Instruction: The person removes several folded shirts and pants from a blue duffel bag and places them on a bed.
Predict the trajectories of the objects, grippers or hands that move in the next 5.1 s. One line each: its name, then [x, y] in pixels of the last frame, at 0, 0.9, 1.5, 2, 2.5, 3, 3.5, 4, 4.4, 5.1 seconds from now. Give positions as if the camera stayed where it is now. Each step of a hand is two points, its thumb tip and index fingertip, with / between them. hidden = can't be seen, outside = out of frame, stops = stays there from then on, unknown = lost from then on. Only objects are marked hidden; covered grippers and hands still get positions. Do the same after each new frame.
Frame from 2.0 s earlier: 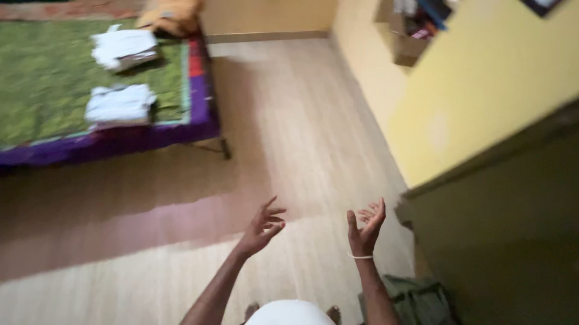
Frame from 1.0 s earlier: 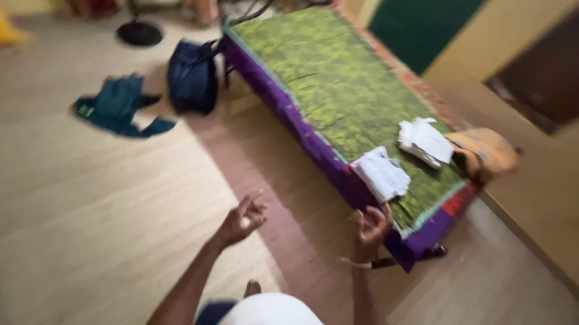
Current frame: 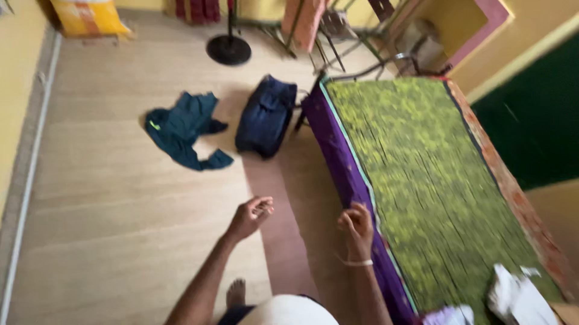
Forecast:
blue duffel bag: [266, 116] [266, 116] [266, 116] [266, 116] [244, 111] [251, 104] [259, 110] [242, 106] [245, 52] [325, 45]
left hand: [270, 211]/[270, 200] [277, 89]/[277, 87] [267, 50]/[266, 50] [274, 78]/[266, 70] [272, 81]/[267, 82] [260, 54]/[259, 63] [250, 51]/[246, 62] [226, 29]/[225, 35] outside outside
right hand: [345, 216]/[353, 205] [318, 86]/[318, 84] [282, 52]/[286, 44] [287, 69]/[283, 65] [286, 78]/[285, 77] [285, 81]/[280, 82] [286, 73]/[285, 74] [278, 43]/[280, 44] outside outside

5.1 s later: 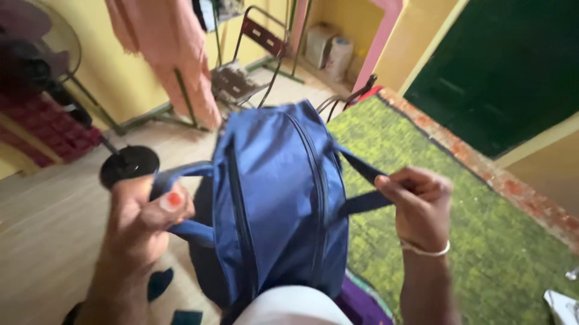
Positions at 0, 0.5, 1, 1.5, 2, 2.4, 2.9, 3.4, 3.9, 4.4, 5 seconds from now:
blue duffel bag: [273, 208] [355, 176] [340, 171] [332, 167] [332, 173] [329, 171] [333, 165] [331, 166] [330, 176] stops
left hand: [172, 198]/[179, 213] [319, 128]/[302, 148] [338, 99]/[321, 111] [307, 109]/[300, 112] [300, 120]/[296, 130] [302, 134]/[291, 139] [295, 133]/[283, 141] [282, 125]/[275, 136] [270, 140]/[256, 109] [284, 156]/[279, 132] [299, 198]/[284, 191]
right hand: [380, 183]/[387, 186] [478, 188]/[483, 191] [420, 182]/[421, 187] [376, 174]/[381, 180] [378, 202]/[379, 207] [377, 195]/[375, 206] [379, 197]/[384, 208] [359, 177]/[371, 173] [308, 201]/[312, 180] [340, 207]/[350, 193] [333, 241]/[343, 242]

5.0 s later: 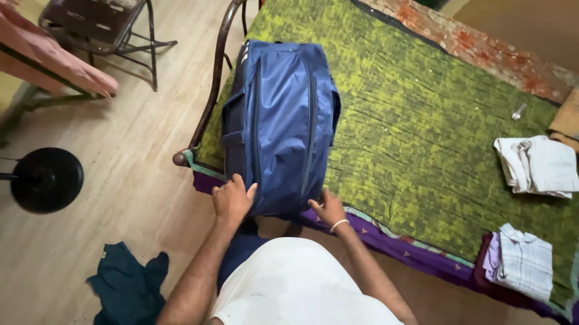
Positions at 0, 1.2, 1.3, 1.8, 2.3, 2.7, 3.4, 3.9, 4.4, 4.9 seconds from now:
left hand: [256, 185]/[238, 184] [272, 49]/[276, 47] [275, 47]/[277, 47] [282, 54]/[282, 56] [279, 60]/[285, 60] [278, 47]/[278, 50] [251, 72]/[252, 73] [252, 126]/[252, 125] [261, 166]/[260, 165] [263, 191]/[263, 189]
right hand: [309, 200]/[320, 194] [302, 49]/[298, 46] [298, 50]/[293, 44] [296, 54]/[287, 54] [296, 51]/[291, 53] [303, 47]/[301, 48] [319, 87]/[316, 81] [313, 139]/[314, 136] [305, 182]/[304, 179] [301, 200]/[299, 195]

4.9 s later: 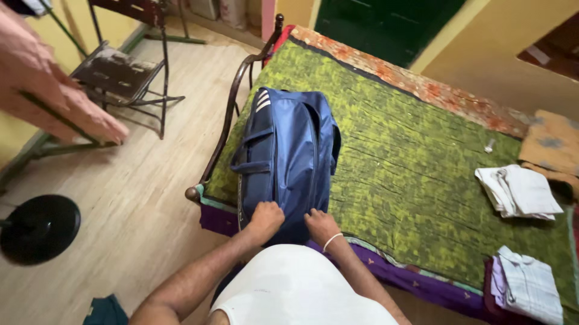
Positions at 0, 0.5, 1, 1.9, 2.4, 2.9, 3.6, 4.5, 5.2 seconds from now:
blue duffel bag: [288, 166] [283, 164] [282, 172] [275, 167] [273, 183] [294, 190] [293, 193] [281, 184] [293, 172]
left hand: [275, 217]/[274, 215] [271, 238]/[270, 237] [266, 249]/[265, 249] [246, 218]/[253, 193] [266, 279]/[281, 261] outside outside [266, 261]/[275, 255] [263, 193]/[262, 186]
right hand: [311, 225]/[309, 220] [300, 241]/[300, 238] [300, 216]/[304, 209] [314, 240]/[320, 220] [309, 287]/[313, 263] outside outside [287, 267]/[284, 269] [317, 155]/[334, 149]

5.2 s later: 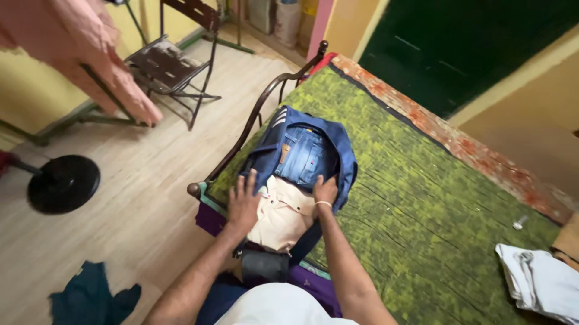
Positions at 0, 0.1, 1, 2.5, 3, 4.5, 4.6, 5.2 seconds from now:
blue duffel bag: [291, 185] [285, 180] [286, 168] stops
folded blue jeans: [303, 155] [298, 151] [301, 137] [426, 182] [400, 181] [366, 127] stops
folded cream shirt: [280, 214] [280, 214] [280, 214] [280, 214] [280, 214] [280, 214] [280, 214] [274, 201]
left hand: [255, 199]/[256, 191] [239, 186]/[238, 177] [243, 171]/[249, 160] [296, 209]/[299, 184] [300, 203]/[301, 180] [273, 178]/[272, 166] [260, 171]/[260, 161] [259, 185]/[248, 166]
right hand: [320, 173]/[339, 171] [319, 162]/[329, 168] [315, 134]/[319, 131] [434, 190]/[451, 189] [408, 182]/[421, 182] [336, 176]/[323, 172] [302, 187]/[296, 178] [298, 192]/[317, 181]

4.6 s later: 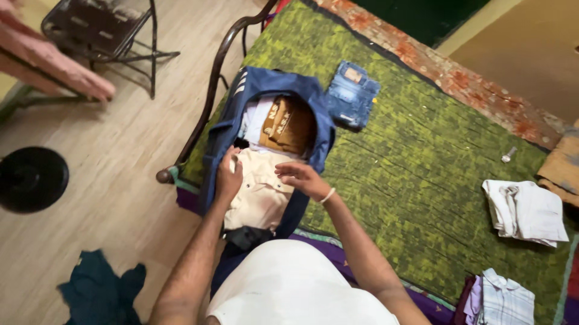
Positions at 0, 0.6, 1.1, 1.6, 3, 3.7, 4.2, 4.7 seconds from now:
folded cream shirt: [259, 190] [262, 188] [263, 191] [258, 191] [254, 193] [287, 163] [299, 190] [367, 219]
left hand: [240, 162]/[238, 151] [243, 173]/[229, 154] [246, 170]/[245, 155] [247, 177]/[252, 164] [254, 180]/[260, 159] [229, 143]/[256, 145] [244, 150]/[281, 156] [340, 168]/[362, 186]
right hand: [284, 179]/[278, 168] [285, 176]/[304, 160] [294, 179]/[307, 178] [296, 175]/[300, 176] [271, 190]/[268, 177] [295, 179]/[295, 153] [336, 209]/[333, 193] [427, 255]/[413, 230]

